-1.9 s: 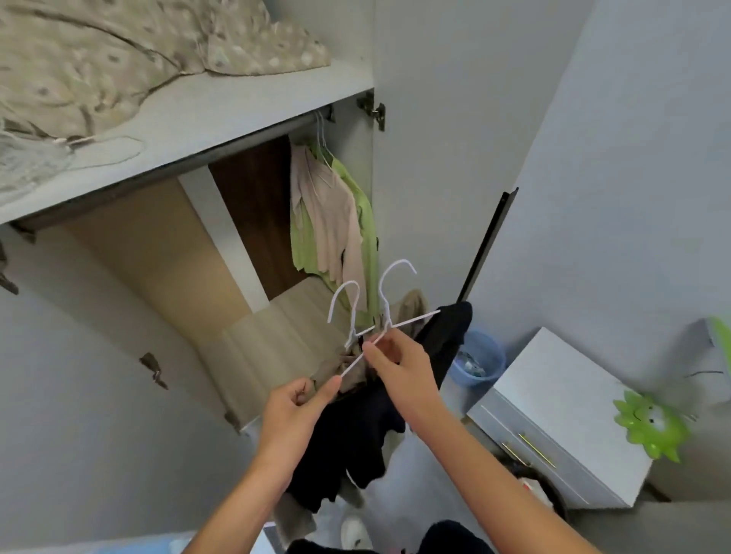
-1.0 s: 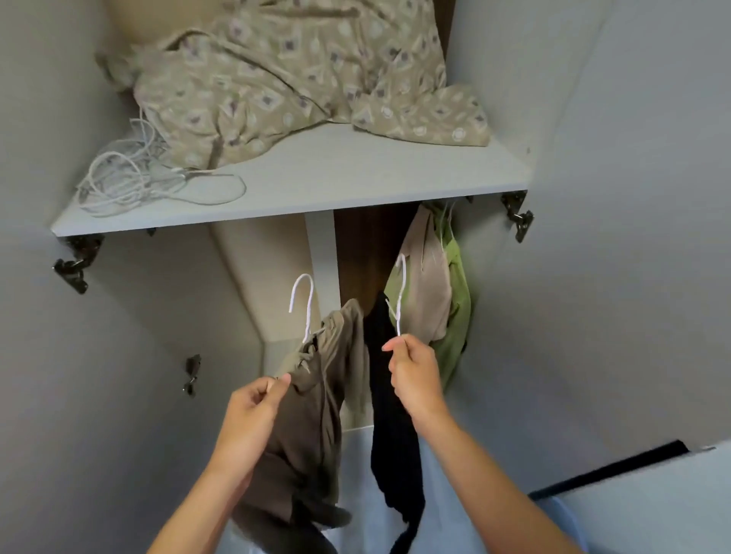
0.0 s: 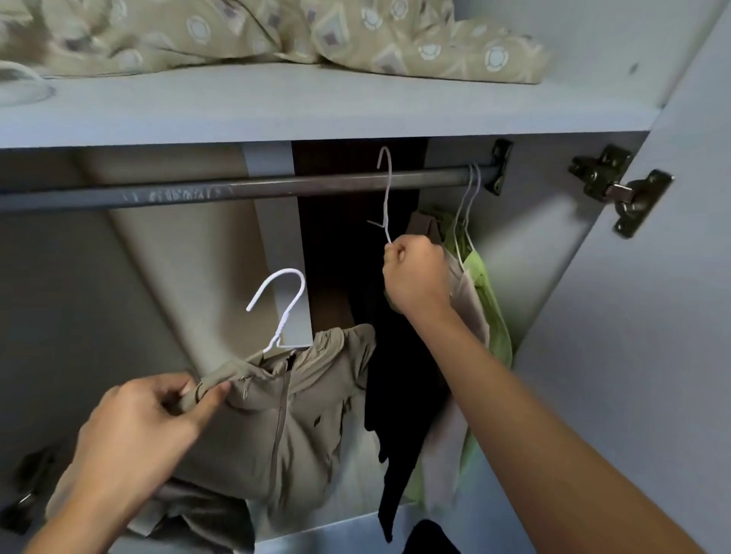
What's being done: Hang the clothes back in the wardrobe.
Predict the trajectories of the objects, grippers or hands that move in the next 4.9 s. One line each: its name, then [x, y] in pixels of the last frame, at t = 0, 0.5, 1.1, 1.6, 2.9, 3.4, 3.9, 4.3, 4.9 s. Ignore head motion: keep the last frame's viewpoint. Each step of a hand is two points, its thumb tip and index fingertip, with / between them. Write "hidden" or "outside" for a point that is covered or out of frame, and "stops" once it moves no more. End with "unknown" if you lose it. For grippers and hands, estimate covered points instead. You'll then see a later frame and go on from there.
black long-sleeved top: [402, 377] [423, 341] [438, 270] [438, 270] [438, 270] [438, 270] hidden hidden hidden
beige zip-up hoodie: [268, 434] [296, 429] [327, 423] [380, 402] [443, 375] [411, 336] hidden hidden hidden
left hand: [230, 386]/[191, 410] [255, 366]/[199, 389] [291, 301]/[226, 293] [326, 271]/[310, 259] [318, 349]/[310, 324] outside/[22, 508] unknown
right hand: [394, 244]/[387, 259] [421, 252]/[419, 263] [388, 337]/[405, 356] [388, 330]/[428, 351] [445, 287]/[449, 267] [216, 419]/[219, 386] unknown

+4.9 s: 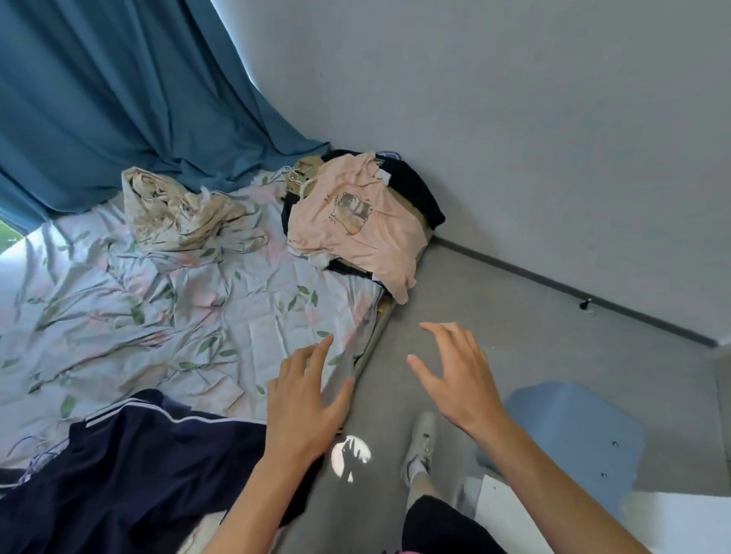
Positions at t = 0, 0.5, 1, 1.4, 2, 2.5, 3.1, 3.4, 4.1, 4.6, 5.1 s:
pink cartoon T-shirt: [356, 219] [356, 219] [356, 219] [356, 219] [356, 226] [356, 216] [346, 171] [346, 184] [437, 370] outside outside
cream white T-shirt: [383, 176] [383, 176] [383, 176] [383, 176] [383, 176] [382, 175] hidden hidden [428, 409] outside outside
left hand: [348, 377]/[330, 336] [384, 206]/[364, 187] [351, 139]/[334, 134] [331, 147]/[312, 155] [302, 203]/[290, 209] [313, 196]/[306, 197] [292, 135]/[295, 155] [310, 143]/[326, 166] [489, 440]/[484, 448] outside outside
right hand: [412, 355]/[421, 326] [423, 194]/[426, 179] [398, 133]/[400, 125] [355, 128]/[352, 121] [329, 174]/[328, 168] [331, 165]/[340, 161] [315, 108]/[325, 105] [316, 110]/[316, 114] [390, 336]/[378, 310] outside outside

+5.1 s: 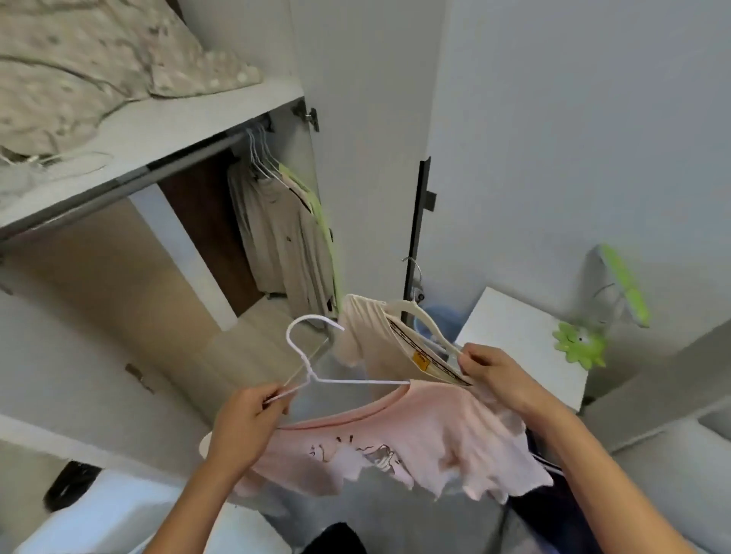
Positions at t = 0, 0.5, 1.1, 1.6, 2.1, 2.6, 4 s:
pink cartoon T-shirt: [377, 445] [296, 354] [278, 262] [278, 235] [266, 223] [262, 239] [272, 193]
cream white T-shirt: [383, 348] [370, 278] [316, 232] [308, 224] [290, 218] [280, 222] [301, 194]
left hand: [289, 395]/[283, 419] [259, 315]/[255, 339] [248, 249]/[258, 254] [253, 216]/[253, 216] [230, 194]/[238, 196] [223, 196]/[233, 200] [226, 271]/[195, 277]
right hand: [458, 358]/[471, 374] [385, 261]/[393, 267] [305, 211]/[317, 212] [283, 203]/[297, 208] [264, 190]/[274, 197] [259, 189]/[268, 197] [239, 250]/[227, 245]

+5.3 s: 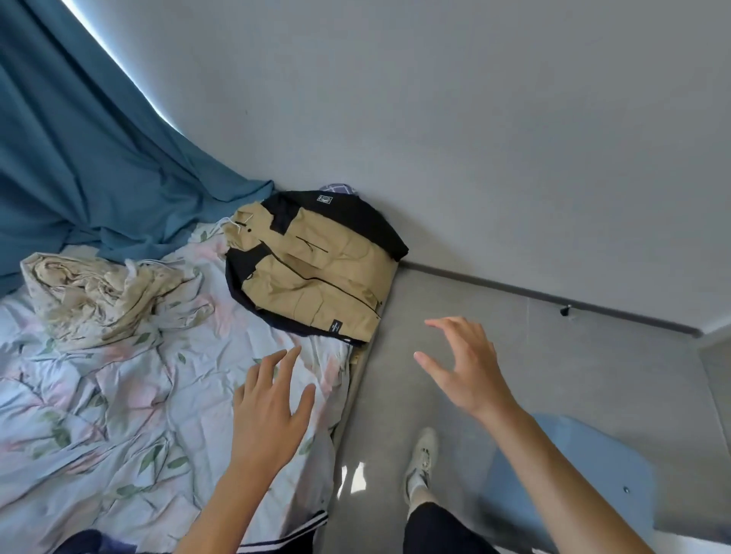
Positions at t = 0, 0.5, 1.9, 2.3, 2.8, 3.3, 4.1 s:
tan and black jacket: [314, 268] [314, 268] [317, 271] [323, 275] [321, 276] [324, 273] [315, 248]
left hand: [310, 387]/[298, 352] [292, 255]/[273, 246] [240, 239]/[236, 250] [253, 248]/[261, 259] [259, 251]/[259, 257] [263, 249]/[260, 254] [260, 207]/[257, 222]
right hand: [418, 353]/[424, 325] [359, 197]/[359, 184] [271, 213]/[271, 208] [285, 217]/[286, 216] [285, 218]/[283, 210] [288, 218]/[291, 207] [298, 178]/[302, 176]

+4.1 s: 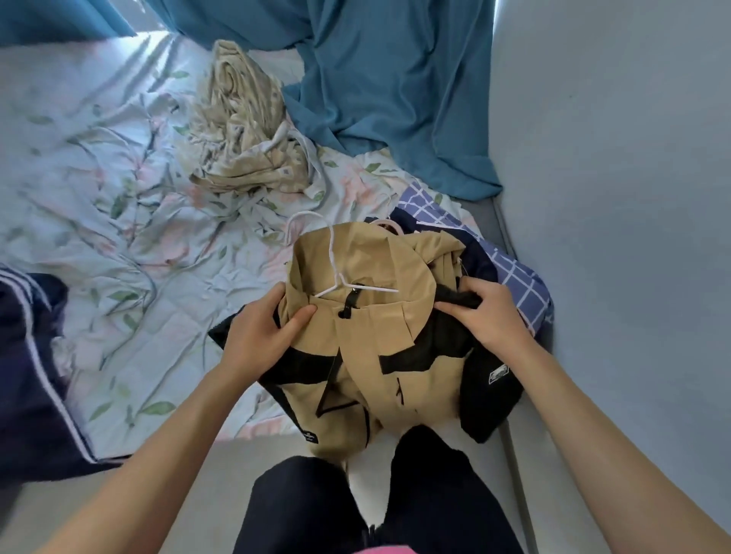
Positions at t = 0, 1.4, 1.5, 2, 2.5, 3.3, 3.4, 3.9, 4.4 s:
tan and black jacket: [365, 366] hidden hidden outside outside hidden hidden hidden hidden
right hand: [434, 307]/[446, 308] outside outside outside outside unknown

